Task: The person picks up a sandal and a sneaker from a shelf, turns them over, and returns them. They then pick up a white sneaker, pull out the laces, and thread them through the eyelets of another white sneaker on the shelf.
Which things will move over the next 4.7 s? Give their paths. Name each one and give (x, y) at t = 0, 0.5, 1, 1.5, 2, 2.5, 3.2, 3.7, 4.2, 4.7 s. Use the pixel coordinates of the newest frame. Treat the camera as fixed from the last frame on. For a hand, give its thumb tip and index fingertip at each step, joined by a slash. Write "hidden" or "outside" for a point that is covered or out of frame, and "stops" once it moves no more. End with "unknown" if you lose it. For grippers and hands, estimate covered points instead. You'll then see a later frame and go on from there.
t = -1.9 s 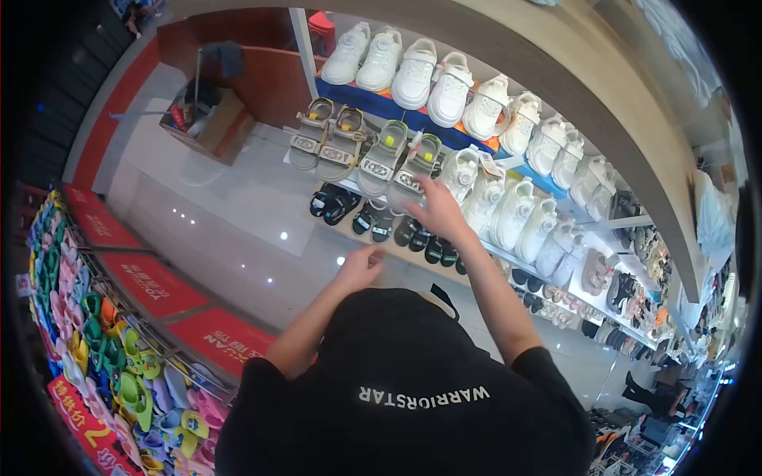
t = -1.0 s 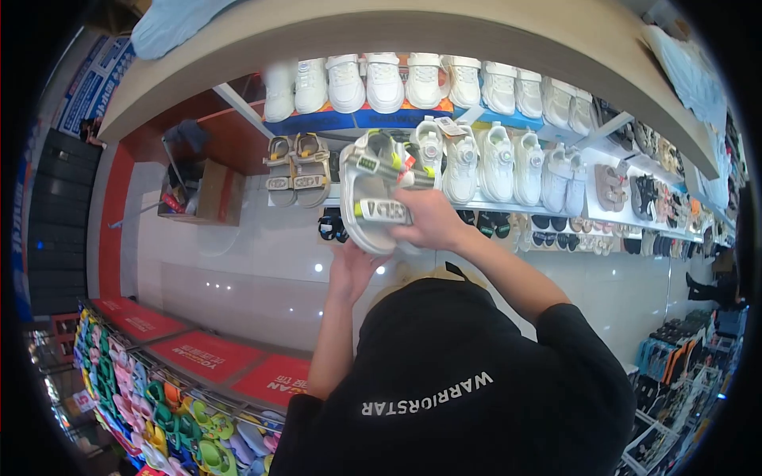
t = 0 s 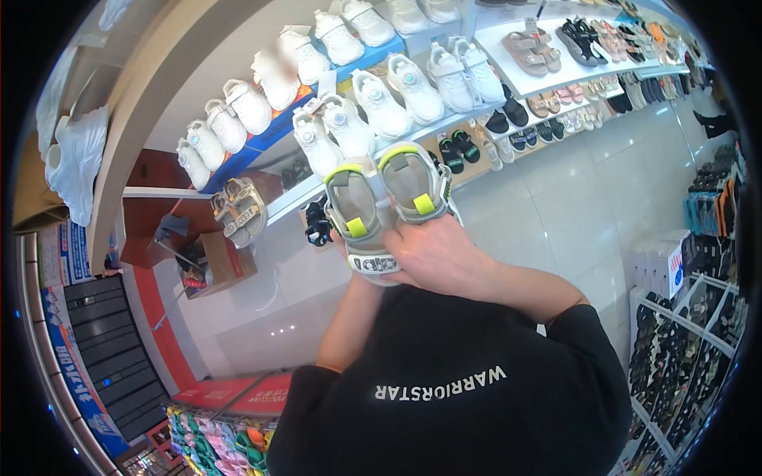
pair of grey sandals with lime trim: (387, 211) (494, 250) (604, 244) (646, 189) (681, 144) (692, 110) (692, 99) (694, 73) hidden hidden
left hand: (328, 233)/(367, 187) (453, 209)/(472, 192) (611, 214)/(607, 194) (654, 160)/(651, 145) (692, 87)/(691, 71) unknown
right hand: (391, 273)/(405, 245) (531, 322)/(517, 281) (634, 237)/(617, 210) (671, 194)/(660, 172) (704, 150)/(694, 132) (713, 110)/(702, 97) (719, 114)/(707, 102) unknown

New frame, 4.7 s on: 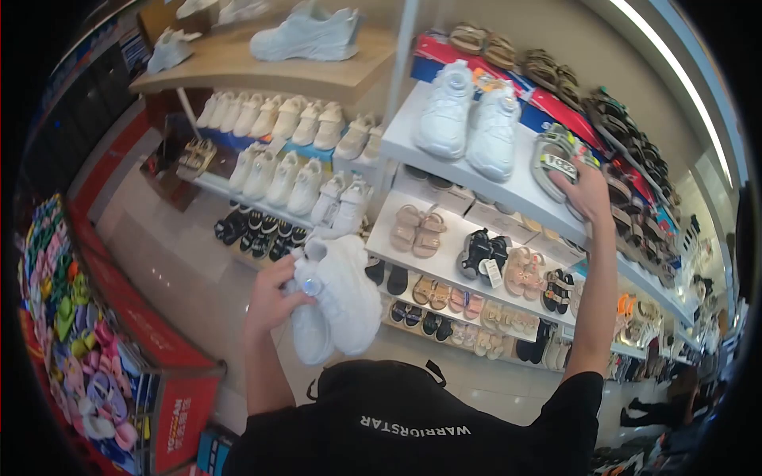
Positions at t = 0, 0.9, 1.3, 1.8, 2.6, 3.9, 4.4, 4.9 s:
pair of white dial sneakers: (333, 295) (361, 342) (325, 370) (237, 358) (176, 258) (223, 163) stops
left hand: (313, 302)/(308, 279) (374, 357)/(364, 338) (341, 383)/(323, 360) (229, 364)/(210, 343) (165, 251)/(156, 235) (209, 157)/(214, 139) (203, 172)/(206, 148) (167, 196)/(180, 185)
right hand: (553, 174)/(570, 166) (408, 345)/(370, 338) (359, 361)/(332, 362) (263, 351)/(250, 354) (191, 256)/(187, 265) (220, 176)/(217, 182) (220, 174)/(217, 189) (177, 164)/(184, 156)

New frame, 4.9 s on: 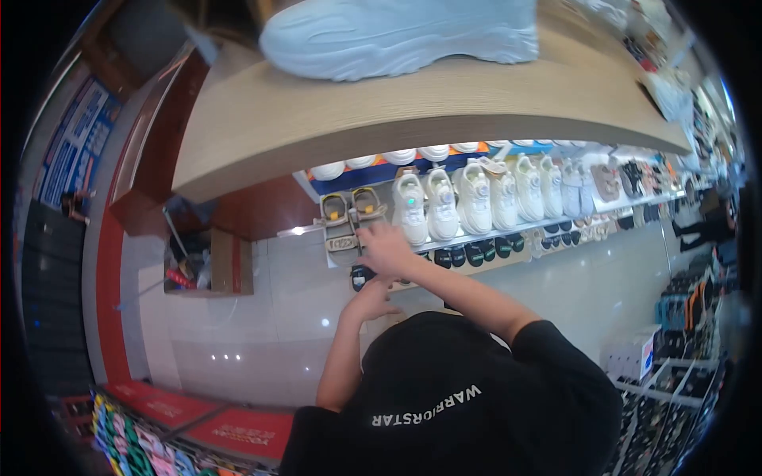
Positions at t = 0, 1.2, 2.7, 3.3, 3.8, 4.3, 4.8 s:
pair of beige sandals with yellow trim: (354, 223) (419, 287) (650, 284) (665, 252) (692, 218) (695, 215) (701, 214)
left hand: (400, 311)/(401, 280) (416, 300)/(426, 281) (659, 265)/(659, 253) (673, 232)/(675, 220) (701, 136)/(702, 123) (694, 138)/(683, 112) (695, 134)/(681, 119)
right hand: (363, 257)/(364, 237) (438, 324)/(434, 305) (665, 292)/(666, 275) (674, 254)/(666, 245) (698, 241)/(702, 234) (701, 232)/(704, 225) (705, 231)/(708, 226)

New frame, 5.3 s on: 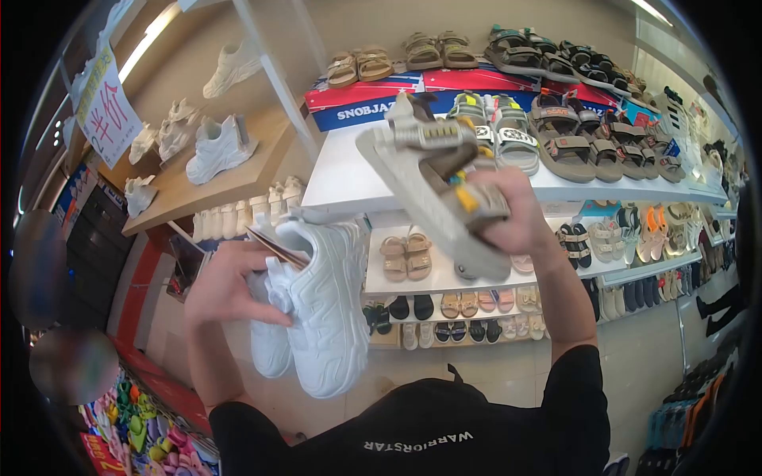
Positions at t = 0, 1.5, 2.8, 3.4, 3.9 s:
pair of beige sandals with yellow trim: (438, 184) (374, 151) hidden hidden hidden
pair of white dial sneakers with orange tag: (310, 303) (337, 346) (252, 341) (201, 330) (197, 312)
left hand: (290, 324)/(297, 266) (333, 362)/(315, 333) (236, 362)/(228, 340) (183, 325)/(180, 321) (180, 303)/(178, 299)
right hand: (461, 227)/(463, 206) (386, 327)/(374, 306) (266, 353)/(256, 348) (211, 320)/(208, 333) (204, 301)/(204, 312)

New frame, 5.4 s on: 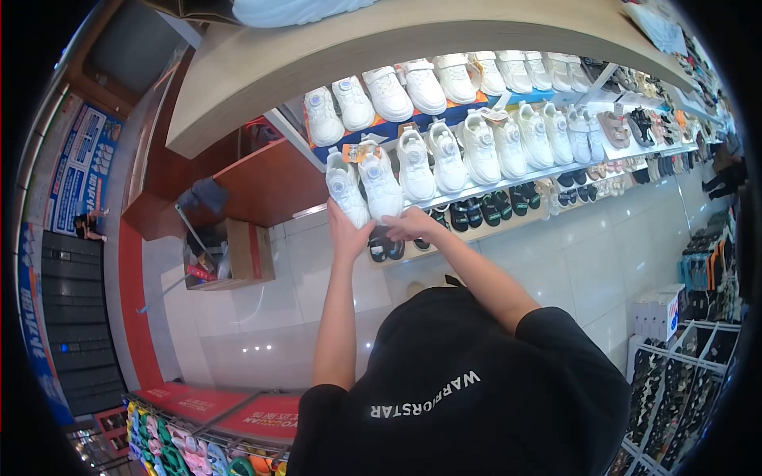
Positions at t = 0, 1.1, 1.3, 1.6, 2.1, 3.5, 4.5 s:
left hand: (373, 222)/(332, 196) (357, 215)/(323, 201) (411, 204)/(389, 174) (433, 184)/(400, 153) (438, 191)/(402, 162) (507, 190)/(496, 167) (551, 156)/(548, 117)
right hand: (383, 217)/(390, 226) (391, 198)/(404, 163) (439, 170)/(457, 142) (445, 179)/(462, 149) (447, 182)/(462, 150) (511, 169)/(528, 144) (559, 142)/(573, 127)

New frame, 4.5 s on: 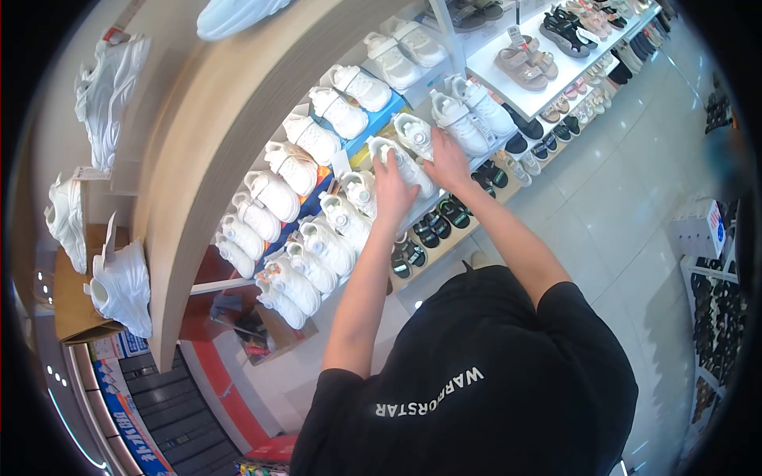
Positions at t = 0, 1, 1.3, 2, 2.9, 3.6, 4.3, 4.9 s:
left hand: (418, 188)/(388, 149) (422, 198)/(389, 152) (417, 198)/(388, 153) (485, 221)/(481, 191) (507, 167)/(488, 150) (541, 188)/(520, 165) (556, 269)/(553, 265) (616, 168)/(610, 166)
right hand: (428, 159)/(436, 127) (428, 163)/(437, 129) (444, 181)/(457, 151) (509, 166)/(521, 147) (504, 133)/(505, 105) (530, 168)/(531, 141) (581, 219)/(580, 218) (642, 153)/(639, 150)

